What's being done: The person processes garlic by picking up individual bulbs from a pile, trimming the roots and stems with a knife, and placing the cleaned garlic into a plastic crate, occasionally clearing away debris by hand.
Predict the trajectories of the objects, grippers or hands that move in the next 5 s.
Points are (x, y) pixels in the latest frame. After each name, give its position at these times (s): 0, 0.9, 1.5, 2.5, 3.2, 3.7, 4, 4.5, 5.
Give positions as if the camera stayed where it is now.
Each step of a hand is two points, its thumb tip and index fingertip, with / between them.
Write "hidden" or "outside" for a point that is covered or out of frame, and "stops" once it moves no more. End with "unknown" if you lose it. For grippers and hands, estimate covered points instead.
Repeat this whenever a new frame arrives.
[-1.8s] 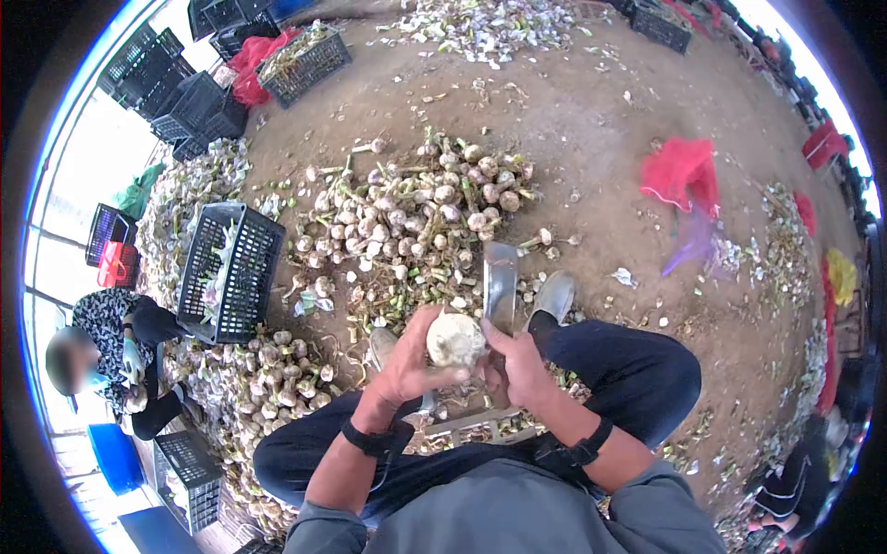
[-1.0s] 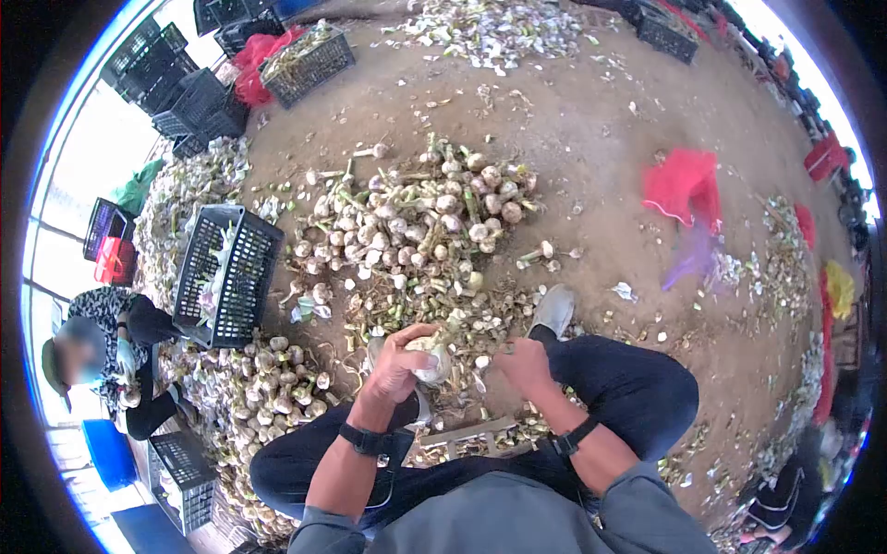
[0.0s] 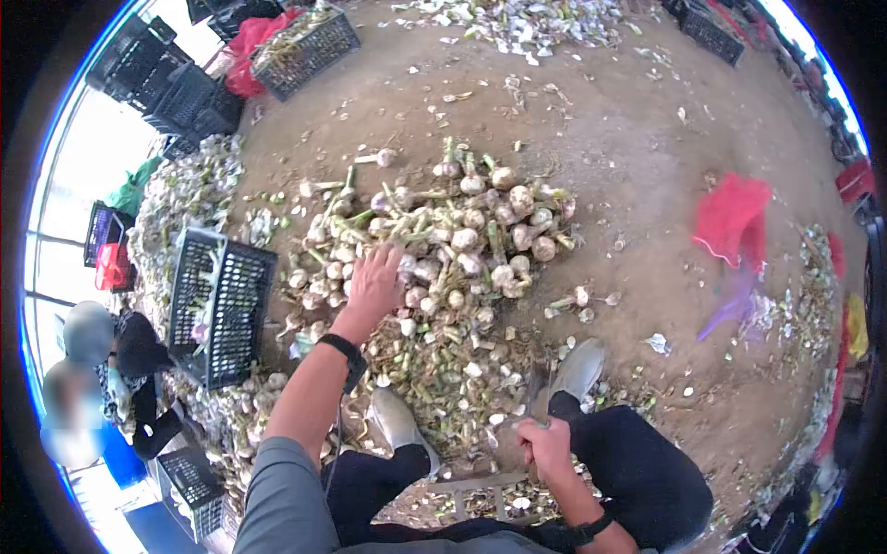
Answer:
broad-bladed knife: (538, 397) (534, 364) (524, 403) (527, 451) (508, 430) (486, 449) (487, 439) (448, 398) (435, 369)
garlic bulb: hidden (413, 303) (474, 435) (450, 527) (442, 495) (396, 485) (225, 488) hidden hidden
left hand: (399, 285)/(400, 253) (418, 331)/(418, 332) (463, 462)/(474, 437) (459, 551)/(467, 516) (442, 487)/(446, 464) (413, 481)/(416, 469) (236, 485)/(229, 487) (310, 388)/(295, 363) (338, 346)/(319, 325)
right hand: (517, 426)/(518, 430) (511, 394)/(510, 398) (497, 432)/(490, 433) (530, 473)/(542, 463) (473, 462)/(470, 465) (479, 471)/(487, 457) (477, 463)/(487, 459) (444, 441)/(448, 436) (431, 405)/(436, 401)

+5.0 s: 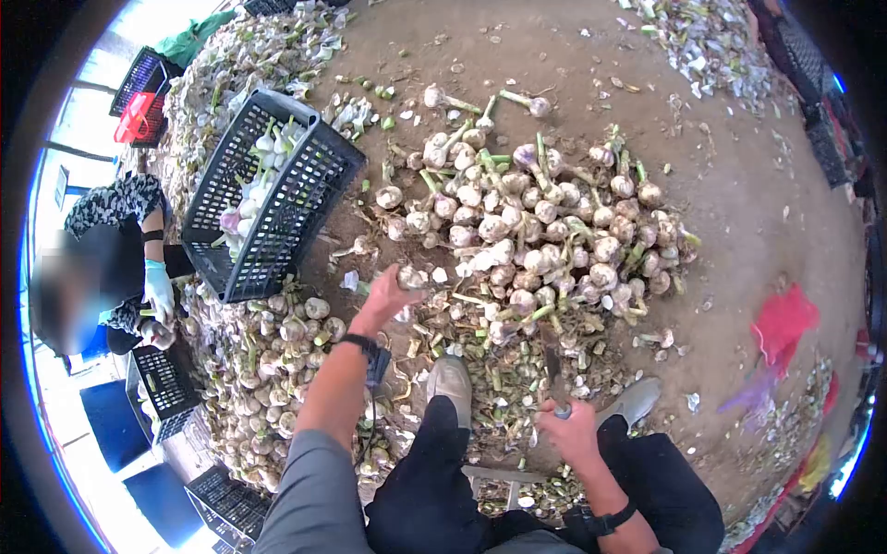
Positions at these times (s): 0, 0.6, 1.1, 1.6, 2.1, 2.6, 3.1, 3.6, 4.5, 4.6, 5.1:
broad-bladed knife: (556, 378) (518, 356) (494, 360) (513, 345) (524, 338) (455, 356) (467, 367) (476, 355) (541, 345) (545, 340) (498, 350)
garlic bulb: (410, 278) (403, 318) (373, 339) hidden hidden hidden hidden hidden hidden hidden hidden
small garlic bulb: (363, 245) (363, 245) (363, 245) (363, 245) (396, 272) (446, 343) (448, 360) hidden hidden hidden hidden
garlic bulb: (396, 227) (396, 227) (396, 227) (396, 227) (396, 227) (396, 227) (396, 227) (396, 227) (392, 223) (392, 223) (463, 349)
left hand: (418, 298)/(398, 263) (375, 310)/(413, 311) (338, 325)/(376, 319) (333, 287)/(331, 283) (406, 276)/(394, 270) (453, 363)/(460, 345) (459, 380)/(466, 360) (452, 386)/(479, 374) (405, 237)/(401, 216) (408, 246)/(403, 228) (486, 370)/(478, 343)
right hand: (540, 416)/(543, 412) (510, 391)/(515, 386) (490, 398)/(499, 392) (506, 382)/(515, 378) (514, 362)/(522, 360) (480, 380)/(493, 374) (499, 381)/(506, 372) (499, 381)/(502, 375) (536, 366)/(540, 367) (542, 359)/(547, 362) (513, 372)/(520, 367)

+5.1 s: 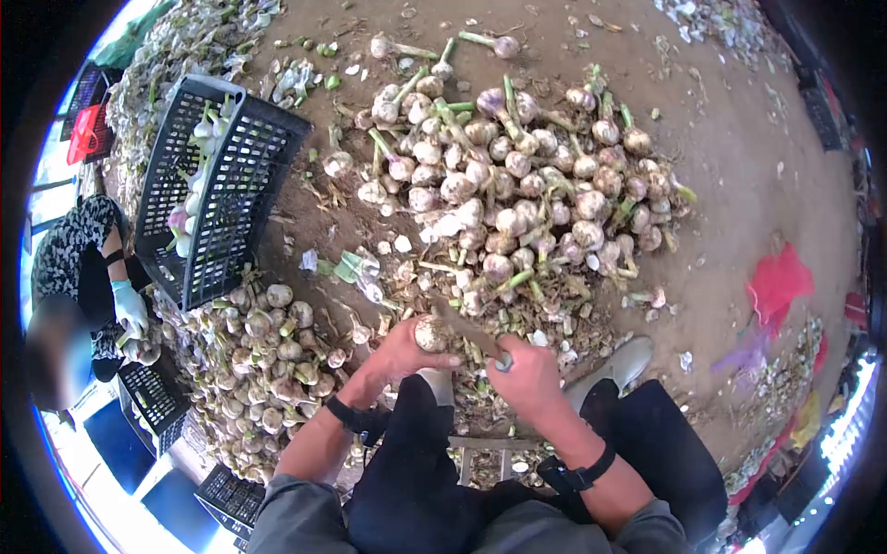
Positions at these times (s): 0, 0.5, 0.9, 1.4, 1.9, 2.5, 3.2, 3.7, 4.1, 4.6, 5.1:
broad-bladed knife: (471, 334) (433, 363) (517, 329) (505, 317) (464, 335) (502, 321) (526, 306) (449, 351) (445, 368) (515, 316) (486, 335)
garlic bulb: (432, 334) (436, 343) (430, 362) (459, 356) (418, 353) hidden hidden hidden hidden hidden hidden
garlic bulb: (338, 163) (338, 163) (338, 163) (338, 163) (338, 163) (338, 163) (359, 219) (442, 329) (448, 346) (469, 363) (450, 358)
left hand: (458, 359)/(449, 323) (459, 372)/(447, 345) (456, 391)/(436, 348) (467, 374)/(455, 321) (430, 337)/(428, 321) (351, 307)/(346, 292) (362, 237)/(346, 207) (449, 373)/(448, 344) (454, 389)/(457, 356) (473, 394)/(485, 333) (471, 345)/(475, 335)
right hand: (489, 360)/(498, 351) (467, 389)/(479, 380) (518, 362)/(526, 356) (476, 355)/(471, 349) (461, 360)/(471, 348) (499, 355)/(506, 356) (524, 346)/(531, 350) (473, 378)/(486, 364) (477, 383)/(489, 378) (495, 354)/(486, 358) (486, 365)/(495, 351)

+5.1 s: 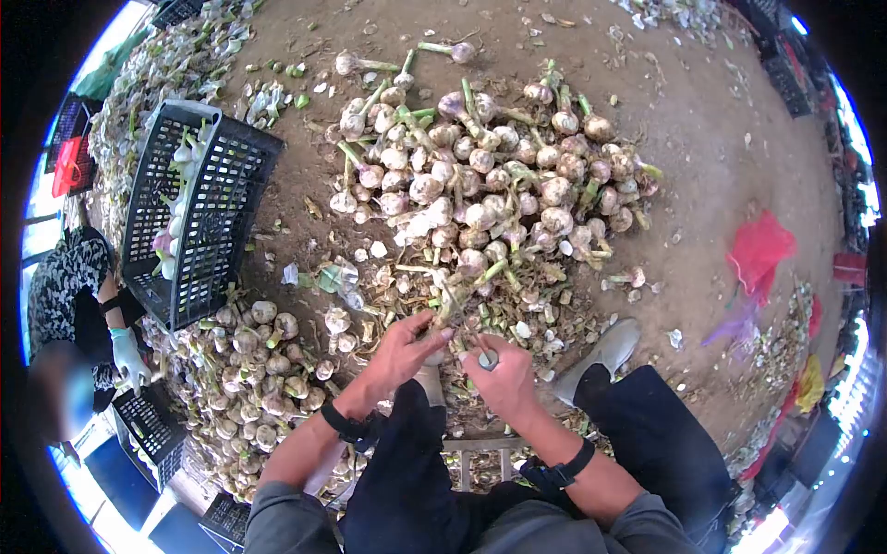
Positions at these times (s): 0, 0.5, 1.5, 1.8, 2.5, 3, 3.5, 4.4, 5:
broad-bladed knife: (464, 323) (516, 319) (570, 334) outside (583, 540) outside outside outside (536, 550)
large garlic bulb: hidden hidden (515, 387) outside outside outside outside outside outside
left hand: (450, 334)/(454, 324) (372, 344)/(358, 328) (529, 431)/(535, 375) outside/(515, 542) outside outside/(556, 536) outside/(553, 548) outside/(545, 530) outside/(544, 542)
right hand: (467, 352)/(475, 338) (510, 344)/(515, 348) (543, 396)/(539, 376) outside (581, 549)/(599, 541) outside outside outside (570, 541)/(583, 540)

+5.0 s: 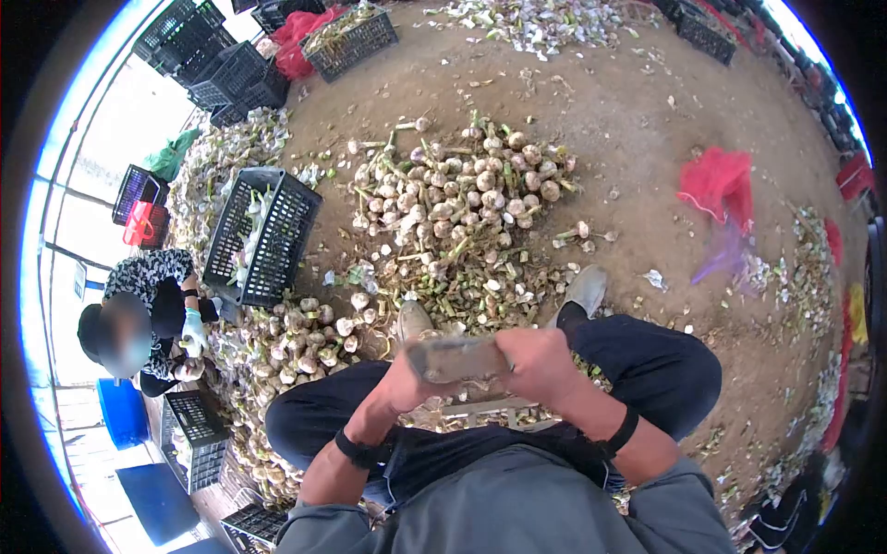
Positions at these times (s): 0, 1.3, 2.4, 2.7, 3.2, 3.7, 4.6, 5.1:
broad-bladed knife: (459, 360) (467, 302) (521, 280) (527, 283) (541, 246) (516, 283) (473, 360) (530, 280)
large garlic bulb: (441, 346) (453, 331) hidden hidden hidden hidden hidden hidden
garlic bulb: hidden hidden hidden (407, 213) (482, 259) (472, 315) (474, 340) (476, 329)
left hand: (453, 370)/(459, 340) (467, 316)/(462, 305) (369, 315)/(365, 308) (414, 222)/(405, 224) (458, 260)/(465, 265) (492, 341)/(488, 318) (486, 369)/(485, 350) (494, 357)/(483, 327)
right hand: (501, 365)/(506, 351) (488, 328)/(492, 315) (504, 311)/(508, 306) (510, 304)/(515, 308) (525, 265)/(522, 281) (499, 309)/(506, 315) (506, 372)/(513, 359) (511, 323)/(515, 346)

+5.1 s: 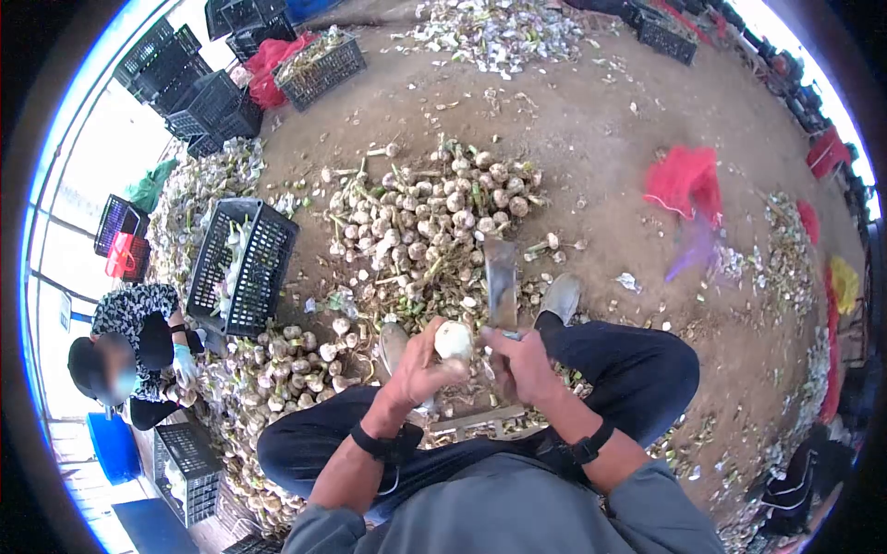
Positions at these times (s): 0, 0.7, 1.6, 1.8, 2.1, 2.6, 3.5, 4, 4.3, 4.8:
broad-bladed knife: (500, 291) (464, 324) (613, 282) (648, 213) (599, 176) (497, 275) (455, 356) (528, 312) (521, 297) (492, 320)
garlic bulb: (453, 341) (442, 358) hidden hidden hidden hidden hidden hidden hidden hidden
garlic bulb: (403, 279) (403, 279) (403, 279) (406, 283) (410, 289) (418, 300) (455, 336) (453, 339) (481, 346) (459, 347)
left hand: (473, 365)/(460, 339) (450, 336)/(454, 331) (402, 308)/(399, 304) (423, 289)/(411, 274) (442, 289)/(426, 278) (423, 307)/(412, 300) (466, 360)/(460, 341) (479, 371)/(467, 341) (495, 366)/(483, 311) (475, 328)/(474, 319)
right hand: (485, 332)/(492, 354) (465, 355)/(472, 346) (617, 319)/(594, 315) (605, 290)/(600, 281) (561, 228)/(560, 224) (566, 240)/(564, 247) (490, 374)/(494, 358) (518, 338)/(521, 331) (500, 332)/(494, 341) (491, 341)/(496, 335)

